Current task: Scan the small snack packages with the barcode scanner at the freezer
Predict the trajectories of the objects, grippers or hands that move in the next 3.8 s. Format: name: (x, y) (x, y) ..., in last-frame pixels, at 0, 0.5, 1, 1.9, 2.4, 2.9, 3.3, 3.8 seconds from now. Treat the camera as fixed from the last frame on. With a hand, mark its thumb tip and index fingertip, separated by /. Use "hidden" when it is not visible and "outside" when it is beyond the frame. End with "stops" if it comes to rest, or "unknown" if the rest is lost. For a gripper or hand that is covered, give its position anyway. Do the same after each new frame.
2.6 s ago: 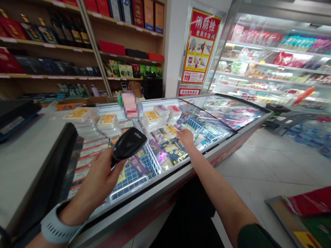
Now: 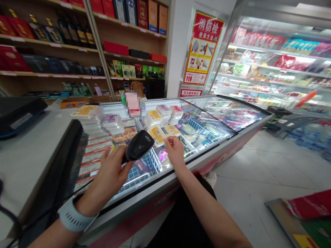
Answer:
black barcode scanner: (139, 145) (139, 147) (139, 147) (136, 144) (109, 131) (67, 122) (62, 123) (72, 122)
yellow-label snack package: (158, 135) (156, 136) (157, 136) (174, 129) (170, 129) stops
purple-label snack package: (112, 120) (112, 120) (112, 120) (112, 120) (112, 120) (112, 120) (111, 119) (121, 122)
left hand: (132, 158)/(132, 152) (133, 159)/(132, 155) (133, 159)/(133, 153) (131, 157)/(130, 152) (110, 145)/(106, 142) (77, 137)/(73, 135) (73, 135)/(68, 135) (80, 136)/(76, 135)
right hand: (165, 139)/(166, 141) (164, 140)/(165, 141) (165, 140)/(165, 141) (181, 129)/(181, 132) (174, 132)/(173, 134) (121, 125)/(125, 131) (111, 122)/(119, 124) (127, 126)/(128, 128)

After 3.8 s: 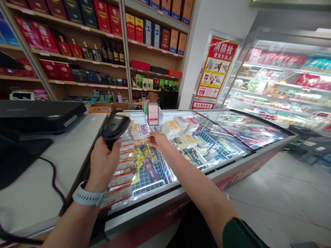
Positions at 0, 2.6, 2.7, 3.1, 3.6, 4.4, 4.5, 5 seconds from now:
black barcode scanner: (115, 127) (160, 153) (160, 154) (139, 136) (113, 126) (108, 126) (108, 127) (131, 132)
purple-label snack package: (145, 129) (190, 139) stops
yellow-label snack package: (135, 128) (135, 128) (135, 128) (135, 128) (135, 128) (137, 129) (139, 130) (162, 139)
left hand: (120, 138)/(115, 137) (157, 164)/(153, 162) (157, 163)/(153, 162) (141, 149)/(136, 144) (120, 138)/(113, 136) (116, 137)/(110, 135) (117, 137)/(111, 135) (134, 144)/(129, 139)
right hand: (149, 133)/(151, 135) (198, 140)/(200, 144) (199, 140)/(200, 145) (196, 141)/(196, 146) (156, 139)/(158, 142) (140, 129)/(143, 133) (143, 130)/(146, 134) (169, 144)/(170, 145)

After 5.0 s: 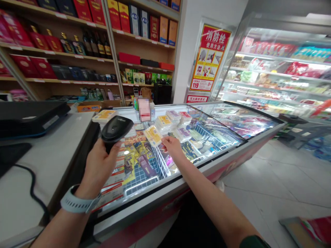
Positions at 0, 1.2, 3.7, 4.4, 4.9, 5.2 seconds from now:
black barcode scanner: (117, 130) (152, 151) (85, 124) (132, 136) (151, 148) (152, 150)
yellow-label snack package: (153, 135) (170, 141) (184, 131) stops
purple-label snack package: hidden (137, 129) (129, 126) (165, 137) (170, 141) (170, 142)
left hand: (120, 143)/(115, 138) (149, 162)/(147, 157) (95, 135)/(91, 134) (131, 150)/(128, 148) (145, 162)/(145, 155) (146, 162)/(146, 156)
right hand: (161, 139)/(162, 141) (179, 147)/(178, 146) (132, 128)/(137, 130) (173, 141)/(173, 142) (179, 146)/(179, 147) (179, 146)/(179, 148)

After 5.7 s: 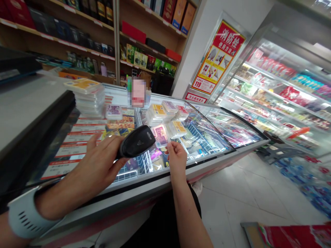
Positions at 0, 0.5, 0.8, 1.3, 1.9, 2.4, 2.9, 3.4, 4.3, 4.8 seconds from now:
black barcode scanner: (137, 142) (139, 145) (139, 146) (137, 143) (135, 139) (115, 120) (51, 86) (48, 85) (141, 145) (135, 139)
purple-label snack package: (161, 135) (161, 136) (161, 135) (163, 135) (181, 126) stops
purple-label snack package: (114, 111) (114, 111) (114, 111) (114, 111) (114, 111) (114, 111) (114, 111) (115, 110) (165, 133) (163, 133)
left hand: (125, 155)/(127, 146) (128, 158)/(127, 155) (127, 159)/(127, 156) (127, 156)/(127, 150) (124, 153)/(125, 148) (110, 135)/(108, 135) (58, 107)/(56, 105) (55, 106)/(50, 104) (131, 158)/(130, 152) (128, 154)/(130, 145)
right hand: (169, 143)/(168, 144) (169, 143)/(169, 144) (169, 143)/(169, 144) (172, 142)/(171, 144) (189, 127)/(187, 136) (170, 135)/(169, 141) (118, 121)/(128, 122) (108, 116)/(125, 114) (162, 144)/(174, 136) (162, 145)/(171, 135)

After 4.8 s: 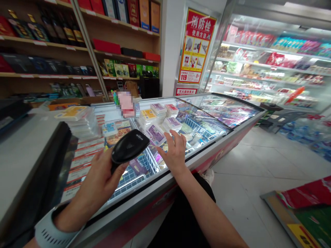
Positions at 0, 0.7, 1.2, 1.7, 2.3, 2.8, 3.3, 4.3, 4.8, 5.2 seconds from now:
black barcode scanner: (130, 147) (129, 146) (125, 142) (116, 138) (53, 124) (40, 124) (47, 123) (130, 146) stops
blue-label snack package: (109, 128) (109, 128) (109, 128) (109, 128) (109, 128) (108, 128) (122, 137) (151, 135) stops
left hand: (127, 161)/(127, 153) (126, 160)/(126, 153) (123, 158)/(121, 151) (115, 153)/(112, 151) (64, 140)/(59, 138) (54, 138)/(48, 135) (60, 139)/(56, 137) (125, 161)/(122, 159) stops
right hand: (159, 145)/(164, 134) (157, 146)/(166, 135) (155, 142)/(164, 139) (158, 142)/(163, 137) (124, 139)/(131, 135) (102, 135)/(118, 127) (120, 145)/(133, 135) (150, 145)/(160, 134) stops

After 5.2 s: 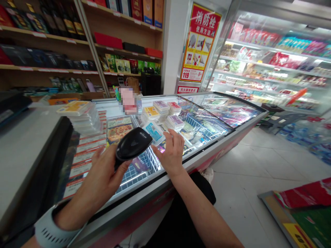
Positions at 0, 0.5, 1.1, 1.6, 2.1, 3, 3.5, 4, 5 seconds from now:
black barcode scanner: (133, 145) (117, 135) (113, 134) (102, 129) (68, 126) outside (80, 122) (135, 146) (124, 138)
blue-label snack package: (154, 132) (162, 131) (160, 130) hidden hidden (154, 131) hidden hidden hidden
yellow-label snack package: (73, 107) (73, 107) (73, 107) (73, 107) (71, 107) (68, 107) (141, 124) (158, 135) (161, 131)
left hand: (129, 158)/(126, 157) (118, 151)/(114, 146) (114, 149)/(110, 145) (104, 146)/(98, 142) unknown
right hand: (153, 144)/(163, 133) (162, 137)/(171, 134) (159, 137)/(168, 133) (155, 125)/(153, 124) (147, 126)/(146, 127) (82, 115)/(78, 118) (151, 132)/(151, 136) (166, 143)/(165, 144) (168, 135)/(168, 142)

